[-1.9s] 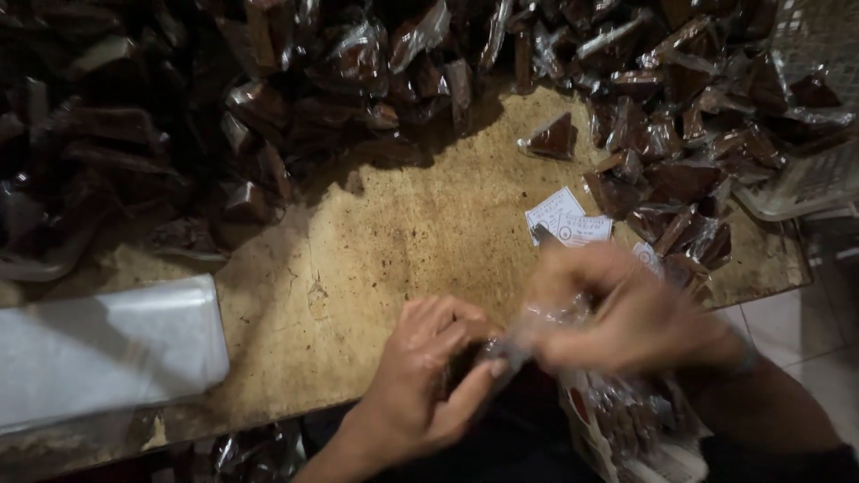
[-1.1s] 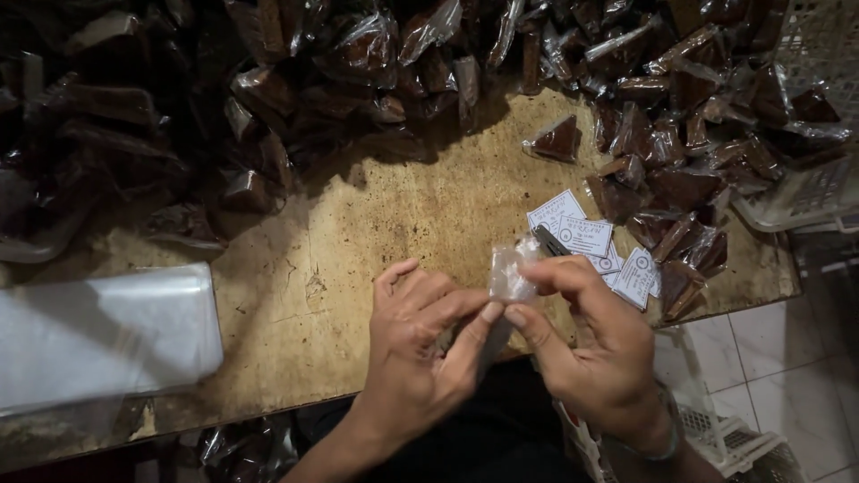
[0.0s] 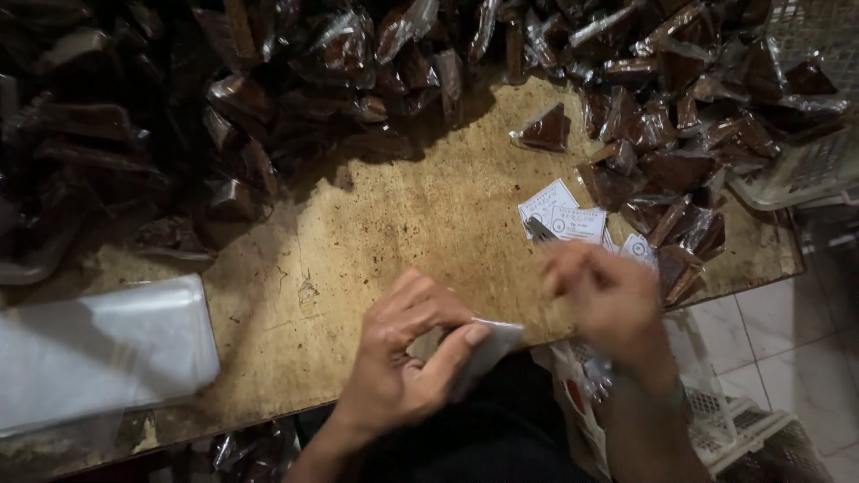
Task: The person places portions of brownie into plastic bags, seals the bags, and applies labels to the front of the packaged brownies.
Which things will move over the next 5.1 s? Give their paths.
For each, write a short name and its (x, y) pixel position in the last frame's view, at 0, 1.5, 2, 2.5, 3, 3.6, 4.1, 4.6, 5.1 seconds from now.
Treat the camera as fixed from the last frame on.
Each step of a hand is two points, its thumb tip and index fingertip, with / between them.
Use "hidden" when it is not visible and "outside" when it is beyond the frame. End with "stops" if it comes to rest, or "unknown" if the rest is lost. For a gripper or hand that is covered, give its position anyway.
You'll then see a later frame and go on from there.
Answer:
filled clear bag of brownies: (463, 352) (467, 327) (342, 419) hidden hidden hidden hidden hidden hidden
small metal stapler: (544, 233) (577, 293) (538, 264) (541, 257) (549, 287) stops
clear plastic bag: hidden hidden hidden hidden (110, 335) (352, 254) (344, 284) (330, 273) (333, 284)
wrapped brownie triangle: hidden hidden hidden hidden hidden hidden (471, 264) (462, 272) (453, 277)
left hand: (477, 330)/(477, 330) (551, 333)/(529, 302) (368, 424)/(337, 411) (180, 341)/(176, 339) (75, 313)/(94, 315) (395, 317)/(398, 317) (422, 317)/(422, 316) (397, 321)/(401, 319) (415, 329)/(420, 302)
right hand: (556, 272)/(549, 299) (622, 232)/(582, 273) (509, 256)/(522, 267) (530, 236)/(532, 226) outside (475, 166)/(475, 114) (482, 281)/(503, 221) (506, 294)/(466, 266) (430, 245)/(421, 208)

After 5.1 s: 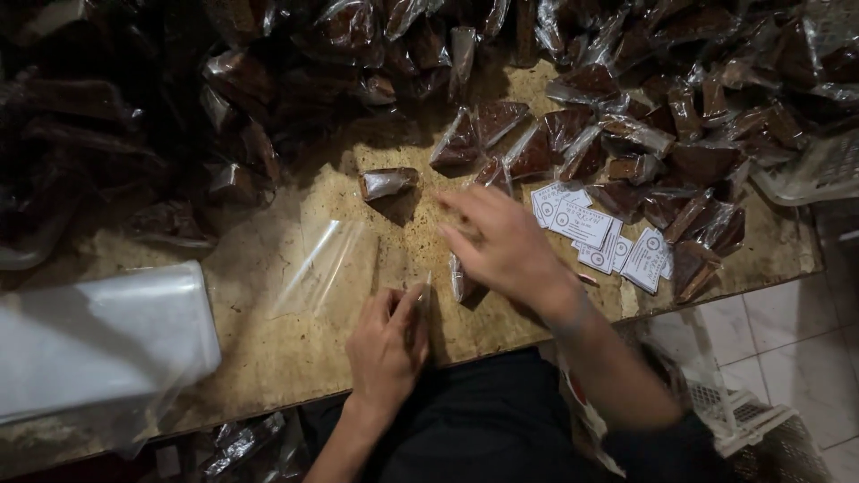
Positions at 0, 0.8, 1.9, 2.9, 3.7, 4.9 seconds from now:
clear plastic bag: (336, 268) (335, 259) (360, 262) (349, 251) (388, 242) (422, 214)
wrapped brownie triangle: (462, 275) (462, 275) (462, 275) (445, 250) (451, 276) (447, 242)
wrapped brownie triangle: (388, 184) (507, 248) (510, 251) (452, 231) (473, 277) hidden
wrapped brownie triangle: (493, 177) (493, 177) (493, 177) (493, 177) (493, 177) (505, 192)
left hand: (420, 316)/(425, 289) (402, 334)/(431, 295) (414, 323)/(444, 277) (403, 316)/(419, 269) (447, 304)/(478, 264) (461, 302)/(442, 261)
right hand: (438, 230)/(430, 190) (524, 244)/(513, 248) (510, 264)/(519, 230) (437, 274)/(453, 222) (456, 292)/(475, 267) (497, 208)/(494, 181)

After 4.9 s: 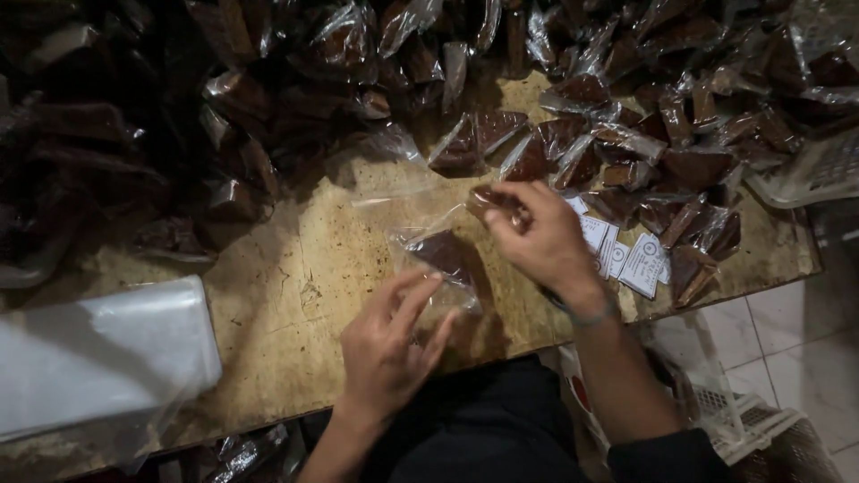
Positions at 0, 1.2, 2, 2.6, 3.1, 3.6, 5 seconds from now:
clear plastic bag: (416, 228) (415, 234) (421, 244) (416, 246) (416, 237) (412, 241) (391, 235)
wrapped brownie triangle: (442, 255) (432, 258) (434, 255) (433, 262) (434, 249) (421, 241) (391, 226)
wrapped brownie triangle: (497, 205) (460, 344) (481, 362) (460, 302) hidden hidden hidden
wrapped brownie triangle: (525, 160) (481, 317) (485, 337) (487, 303) hidden hidden hidden
left hand: (457, 314)/(437, 274) (438, 295)/(488, 321) (438, 302)/(402, 269) (436, 337)/(433, 295) (474, 303)/(466, 253) (483, 314)/(480, 281) (459, 330)/(451, 278)
right hand: (491, 220)/(487, 193) (500, 339)/(488, 302) (494, 371)/(497, 320) (469, 315)/(465, 300) (464, 301)/(454, 291) (447, 307)/(453, 243) (491, 167)/(487, 135)

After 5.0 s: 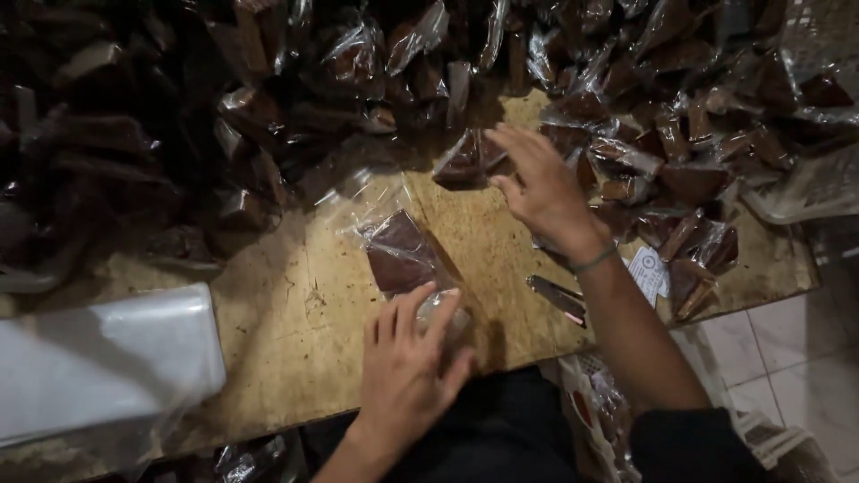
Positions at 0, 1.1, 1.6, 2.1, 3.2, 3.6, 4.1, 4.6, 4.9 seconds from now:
clear plastic bag: (396, 244) (393, 244) (387, 240) (385, 228) (403, 218) (405, 218) (404, 218) (386, 211) (386, 211)
wrapped brownie triangle: (396, 236) (390, 229) (387, 227) (379, 209) (393, 192) (388, 178) (387, 177) (376, 178) (376, 178)
wrapped brownie triangle: (459, 162) (459, 162) (462, 202) (483, 243) (431, 258) hidden hidden hidden hidden
wrapped brownie triangle: (494, 150) (504, 152) (472, 193) (489, 229) (448, 267) hidden hidden hidden hidden
wrapped brownie triangle: (572, 175) (572, 175) (572, 175) (572, 175) (572, 175) (578, 174) (506, 267) (414, 297) (415, 305)
wrapped brownie triangle: (565, 141) (565, 141) (565, 141) (565, 141) (565, 141) (565, 141) (565, 141) (518, 183) (442, 299)
left hand: (461, 338)/(454, 287) (415, 325)/(432, 313) (402, 323)/(426, 306) (402, 332)/(426, 294) (421, 332)/(443, 290) (457, 326)/(443, 277) (480, 315)/(482, 272) (375, 281)/(421, 242) (400, 295)/(429, 251)
right hand: (493, 180)/(490, 149) (513, 159)/(502, 129) (467, 213)/(467, 180) (487, 265)/(495, 217) (450, 297)/(452, 289) (551, 194)/(593, 153) (493, 274)/(472, 221) (499, 187)/(506, 184) (451, 319)/(442, 264)

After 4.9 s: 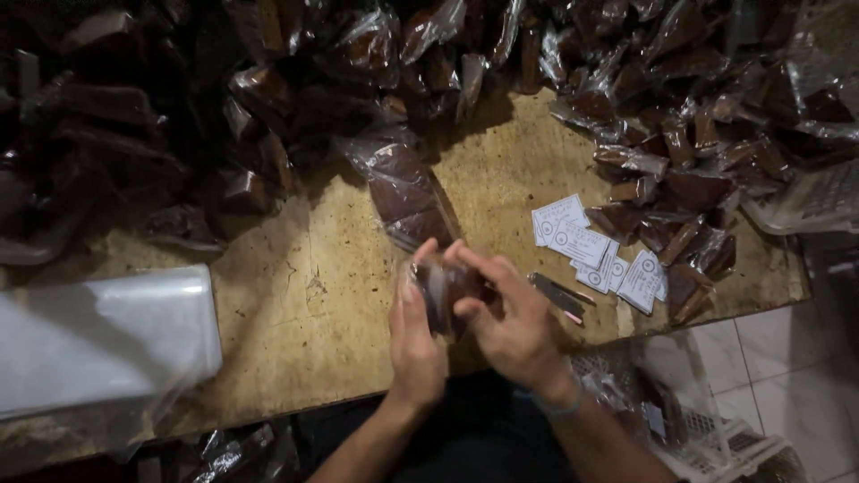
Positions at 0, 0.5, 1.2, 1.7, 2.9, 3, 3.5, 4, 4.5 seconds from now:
clear plastic bag: (405, 196) (405, 196) (406, 209) (408, 210) (408, 221) (409, 224) (402, 222) stops
wrapped brownie triangle: (395, 164) (395, 164) (394, 166) (393, 166) (393, 168) (394, 169) (383, 170) (368, 168) (369, 169)
wrapped brownie triangle: (429, 295) (440, 328) (476, 342) (476, 352) (422, 271) (423, 271) hidden hidden hidden
wrapped brownie triangle: (459, 290) (450, 306) (487, 326) (493, 341) hidden hidden hidden hidden hidden
white printed paper label: (578, 243) (578, 243) (578, 243) (578, 243) (578, 243) (578, 243) (578, 243) (588, 243) (507, 318)
left hand: (414, 284)/(442, 244) (432, 292)/(427, 259) (457, 315)/(440, 288) (456, 293)/(448, 278) (440, 315)/(446, 298) (436, 318)/(442, 306) (432, 302)/(441, 292) (443, 294)/(447, 281) (463, 306)/(456, 293)
right hand: (464, 312)/(455, 258) (456, 344)/(484, 291) (484, 364)/(500, 320) (474, 368)/(486, 329) (451, 304)/(466, 239) (435, 302)/(456, 241) (454, 277)/(431, 246) (585, 257)/(609, 241) (534, 308)/(529, 307)

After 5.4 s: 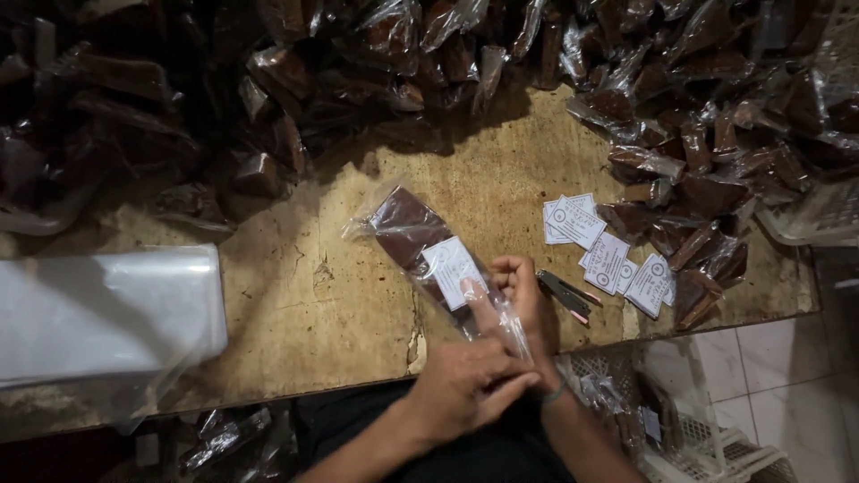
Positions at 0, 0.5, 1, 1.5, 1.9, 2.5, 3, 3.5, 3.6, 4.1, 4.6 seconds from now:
clear plastic bag: (440, 268) (443, 270) (431, 244) (438, 238) (414, 246) (404, 238) (403, 233) (392, 218) stops
wrapped brownie triangle: (401, 215) (412, 219) (414, 185) (434, 183) (400, 196) (376, 182) (380, 177) (370, 161) (370, 167) (371, 162) (371, 159)
wrapped brownie triangle: (604, 107) (604, 107) (604, 107) (604, 107) (604, 107) (607, 111) (481, 198) (481, 198) (481, 198) (470, 212) (484, 239)
wrapped brownie triangle: hidden hidden hidden hidden hidden hidden hidden (746, 39) (725, 53) (479, 193) (489, 221)
white printed paper label: (454, 272) (434, 256) (430, 239) (442, 232) (420, 243) (401, 228) (402, 224) (390, 209) stops
left hand: (531, 372)/(517, 370) (432, 245)/(404, 201) (505, 362)/(475, 282) (462, 345)/(460, 343) (452, 335)/(453, 328) (451, 332)/(448, 284) (442, 306)/(442, 305) (444, 315)/(438, 264) (450, 317)/(439, 261) (450, 308)/(440, 273) (438, 288)/(442, 271)
right hand: (473, 288)/(495, 267) (450, 272)/(474, 272) (469, 299)/(469, 264) (443, 280)/(467, 240) (455, 286)/(427, 251) (601, 140)/(604, 96) (677, 76)/(714, 66) (713, 63)/(752, 53) (698, 65)/(719, 54) (486, 199)/(458, 174) (490, 252)/(500, 215)

